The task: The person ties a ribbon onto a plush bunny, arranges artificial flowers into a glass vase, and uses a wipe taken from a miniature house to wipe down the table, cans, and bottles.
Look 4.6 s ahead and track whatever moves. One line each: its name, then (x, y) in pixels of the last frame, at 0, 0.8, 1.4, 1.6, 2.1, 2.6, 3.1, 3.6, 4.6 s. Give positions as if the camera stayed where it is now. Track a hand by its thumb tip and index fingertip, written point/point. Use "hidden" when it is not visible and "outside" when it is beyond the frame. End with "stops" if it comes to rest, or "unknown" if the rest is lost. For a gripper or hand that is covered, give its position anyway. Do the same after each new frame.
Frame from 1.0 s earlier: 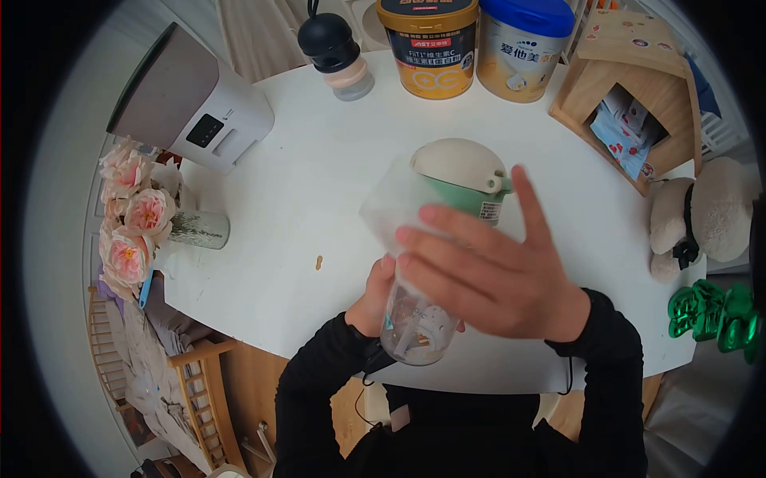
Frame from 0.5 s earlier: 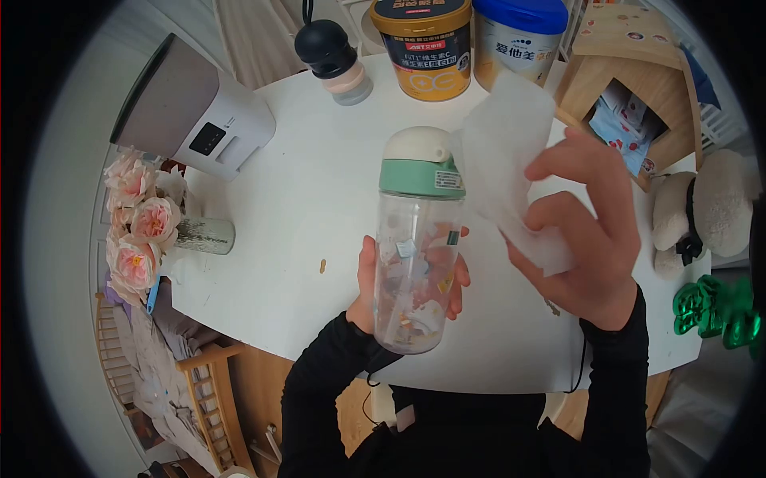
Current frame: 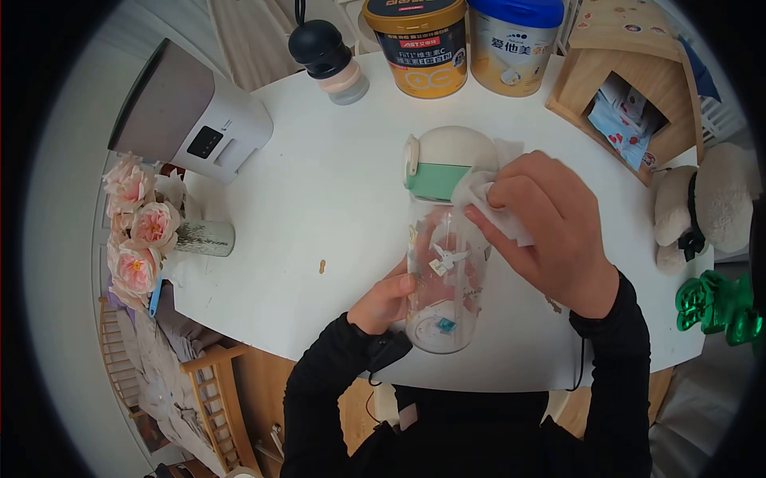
clear water bottle with green and cream lid: (448, 241) (458, 248) (450, 230) (440, 229) (464, 253) (463, 241) (462, 242) (464, 249) (333, 155)
white wet wipe: (493, 200) (479, 194) (402, 302) (403, 283) (485, 180) (463, 196) (443, 211) hidden hidden
left hand: (406, 273)/(449, 213) (419, 272)/(443, 210) (416, 239)/(434, 191) (416, 247)/(432, 200) (445, 299)/(448, 205) (462, 302)/(437, 197) (468, 302)/(449, 201) (471, 309)/(452, 205) (372, 211)/(307, 152)
right hand: (479, 216)/(502, 210) (489, 206)/(471, 168) (437, 302)/(409, 287) (447, 293)/(412, 277) (503, 206)/(476, 159) (486, 211)/(465, 178) (471, 236)/(449, 207) (469, 225)/(460, 202) (517, 294)/(498, 293)

